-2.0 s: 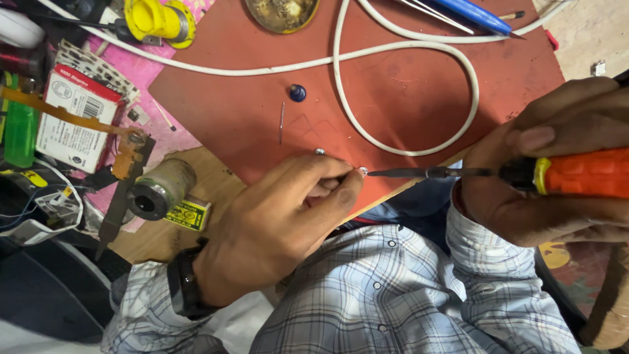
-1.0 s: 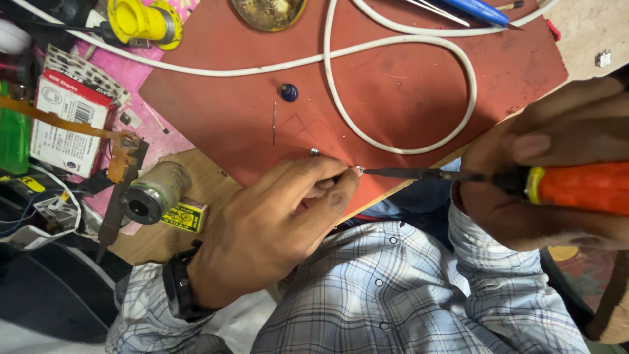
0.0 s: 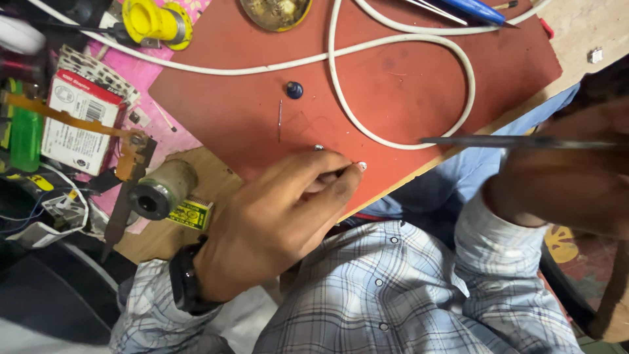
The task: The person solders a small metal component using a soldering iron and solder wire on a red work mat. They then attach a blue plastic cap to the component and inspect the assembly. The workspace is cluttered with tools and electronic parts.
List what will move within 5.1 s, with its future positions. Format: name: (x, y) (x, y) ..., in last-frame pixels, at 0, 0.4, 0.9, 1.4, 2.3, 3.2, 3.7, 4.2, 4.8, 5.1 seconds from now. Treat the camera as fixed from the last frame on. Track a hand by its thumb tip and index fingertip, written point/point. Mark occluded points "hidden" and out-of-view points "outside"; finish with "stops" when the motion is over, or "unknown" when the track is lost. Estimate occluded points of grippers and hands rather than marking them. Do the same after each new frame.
orange and yellow soldering iron: (590, 145) (606, 154) outside outside outside outside outside outside (439, 321) (437, 306)
metal tweezers: (437, 11) (437, 11) (437, 11) (361, 45) (248, 70) (271, 78) (371, 125) (341, 141) (311, 158) (312, 174)
small metal component with blue housing and wire: (362, 166) (362, 170) (348, 183) (348, 183) (348, 183) (348, 183) (348, 183) (348, 183) hidden hidden
left hand: (339, 196)/(355, 171) (332, 254)/(334, 236) outside outside (257, 350)/outside outside outside outside (336, 338)/(322, 340) (329, 318)/(316, 313)
right hand: (582, 139)/(544, 133) outside outside outside (342, 348)/outside outside outside outside (362, 287)/(404, 335) (359, 274)/(397, 317)

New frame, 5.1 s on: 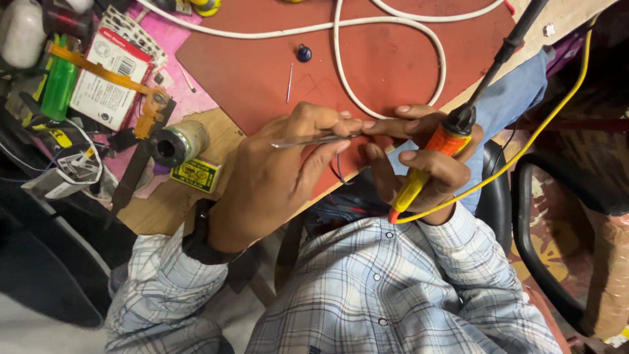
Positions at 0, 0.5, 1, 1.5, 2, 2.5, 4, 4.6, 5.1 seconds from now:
orange and yellow soldering iron: (447, 144) (446, 146) (448, 144) (447, 129) (429, 103) (435, 107) (388, 119) (432, 137) (394, 123)
metal tweezers: (313, 141) (311, 146) (311, 143) (307, 125) (306, 99) (300, 87) (287, 96) (287, 95) (289, 99)
left hand: (342, 142)/(331, 117) (341, 145)/(330, 121) (336, 134)/(334, 118) (333, 124)/(329, 101) (327, 105)/(324, 67) (324, 82)/(318, 52) (313, 91)/(296, 76) (305, 86)/(300, 68) (309, 93)/(305, 70)
right hand: (367, 143)/(408, 148) (366, 144)/(406, 150) (372, 135)/(418, 151) (377, 125)/(415, 134) (363, 101)/(392, 105) (384, 117)/(393, 96) (342, 130)/(357, 121) (407, 144)/(400, 118) (348, 132)/(365, 127)

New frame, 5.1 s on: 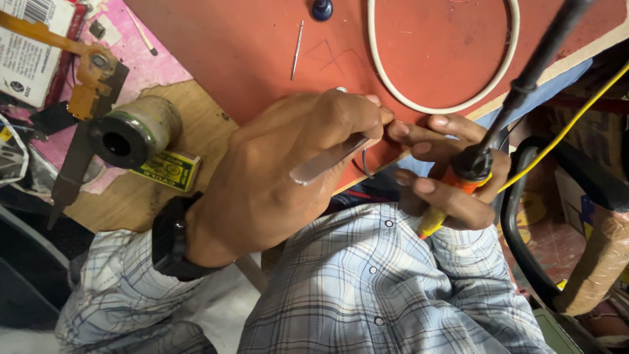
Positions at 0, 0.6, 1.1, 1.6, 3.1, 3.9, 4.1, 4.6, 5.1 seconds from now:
orange and yellow soldering iron: (464, 178) (461, 176) (474, 178) (494, 188) (445, 174) (446, 174) (451, 177) (446, 168) (460, 173)
metal tweezers: (332, 157) (333, 169) (327, 175) (330, 180) (336, 181) (342, 187) stops
left hand: (359, 143)/(367, 123) (366, 148)/(371, 127) (358, 151)/(365, 117) (352, 144)/(358, 114) (370, 150)/(375, 113) (371, 151)/(380, 122) (369, 144)/(382, 117) (368, 140)/(377, 116) (368, 147)/(375, 115)
right hand: (389, 170)/(424, 180) (382, 167)/(424, 175) (398, 171)/(437, 177) (455, 190)/(451, 159) (363, 181)/(405, 178) (364, 183)/(402, 175) (368, 185)/(406, 179) (364, 176)/(404, 169) (377, 178)/(421, 175)

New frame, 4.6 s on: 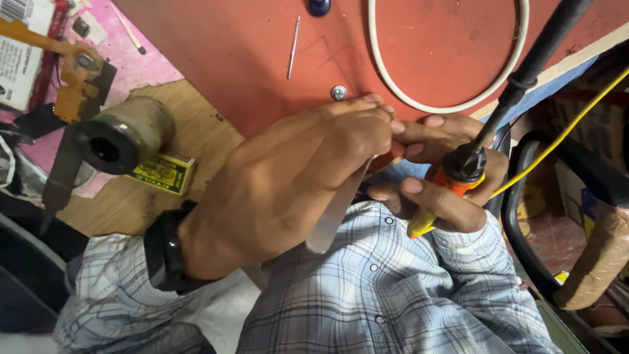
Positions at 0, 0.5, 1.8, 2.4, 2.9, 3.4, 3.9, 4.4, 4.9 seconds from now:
orange and yellow soldering iron: (455, 178) (471, 184) (467, 174) (469, 174) (467, 173) (466, 176) (464, 183) (470, 183) (470, 180)
metal tweezers: (341, 202) (345, 201) (346, 196) (347, 192) (344, 195) (346, 202) (354, 210) stops
left hand: (374, 155)/(385, 132) (374, 161)/(383, 130) (373, 156)/(391, 122) (374, 154)/(388, 124) (369, 157)/(383, 127) (369, 163)/(385, 134) (386, 169)/(397, 151) (391, 168)/(399, 147) (387, 162)/(389, 146)
right hand: (368, 185)/(411, 180) (382, 188)/(429, 186) (385, 182)/(429, 176) (387, 179)/(427, 175) (380, 182)/(425, 177) (377, 180)/(422, 179) (372, 170)/(425, 183) (369, 170)/(433, 187) (369, 166)/(435, 184)

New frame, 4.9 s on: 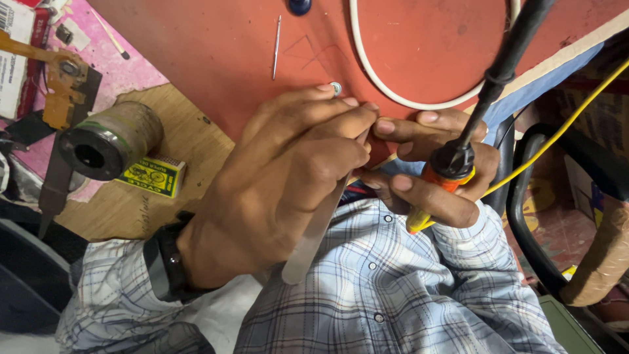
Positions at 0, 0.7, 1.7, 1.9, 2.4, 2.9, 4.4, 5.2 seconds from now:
orange and yellow soldering iron: (447, 176) (605, 257) (577, 248) (574, 247) (569, 244) (574, 241) (573, 229) (574, 232)
metal tweezers: (324, 211) (322, 217) (298, 247) (296, 244) (295, 248) (301, 253) (296, 273) (301, 271)
left hand: (358, 160)/(353, 145) (349, 164)/(346, 149) (324, 196)/(309, 178) (320, 202)/(310, 177) (322, 199)/(309, 183) (324, 207)/(310, 195) (314, 220)/(305, 218) (323, 216)/(312, 216)
right hand: (349, 164)/(411, 181) (542, 214)/(576, 187) (583, 222)/(600, 263) (587, 223)/(597, 255) (568, 218)/(597, 262) (599, 276)/(601, 275) (577, 270)/(584, 268) (573, 254)/(575, 238)

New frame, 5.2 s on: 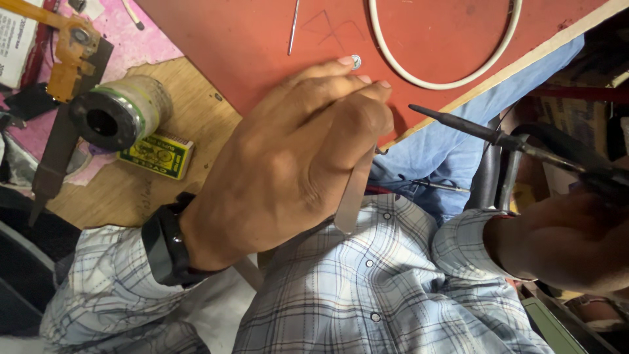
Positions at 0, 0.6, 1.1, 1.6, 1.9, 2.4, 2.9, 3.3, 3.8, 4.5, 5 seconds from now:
metal tweezers: (358, 185) (344, 181) (268, 258) hidden hidden hidden hidden (327, 115) (293, 142) (291, 211) (291, 211)
small metal component with blue housing and wire: hidden hidden (354, 125) (354, 125) (354, 125) (354, 125) (354, 125) (354, 125) (390, 144) (424, 140) (420, 163)
left hand: (379, 129)/(382, 107) (372, 139)/(381, 119) (387, 199)/(377, 199) outside outside outside outside (273, 193)/(270, 150) (287, 211)/(313, 84) outside outside
right hand: (606, 203)/(604, 190) (608, 209)/outside unknown

